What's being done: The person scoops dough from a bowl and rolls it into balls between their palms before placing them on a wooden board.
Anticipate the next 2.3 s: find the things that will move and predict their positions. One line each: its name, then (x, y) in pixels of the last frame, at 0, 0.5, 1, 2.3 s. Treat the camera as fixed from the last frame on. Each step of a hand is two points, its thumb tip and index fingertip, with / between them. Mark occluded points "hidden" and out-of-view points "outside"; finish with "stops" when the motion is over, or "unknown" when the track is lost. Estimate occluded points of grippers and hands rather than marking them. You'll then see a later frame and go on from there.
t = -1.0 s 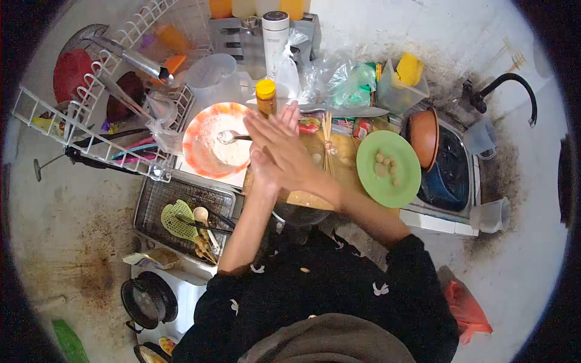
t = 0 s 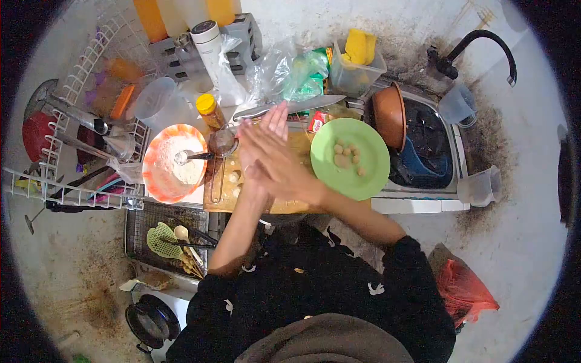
small dough ball: (261, 162) (269, 153) stops
right hand: (245, 169)/(241, 127) (248, 136)/(249, 111) (266, 136)/(256, 106) unknown

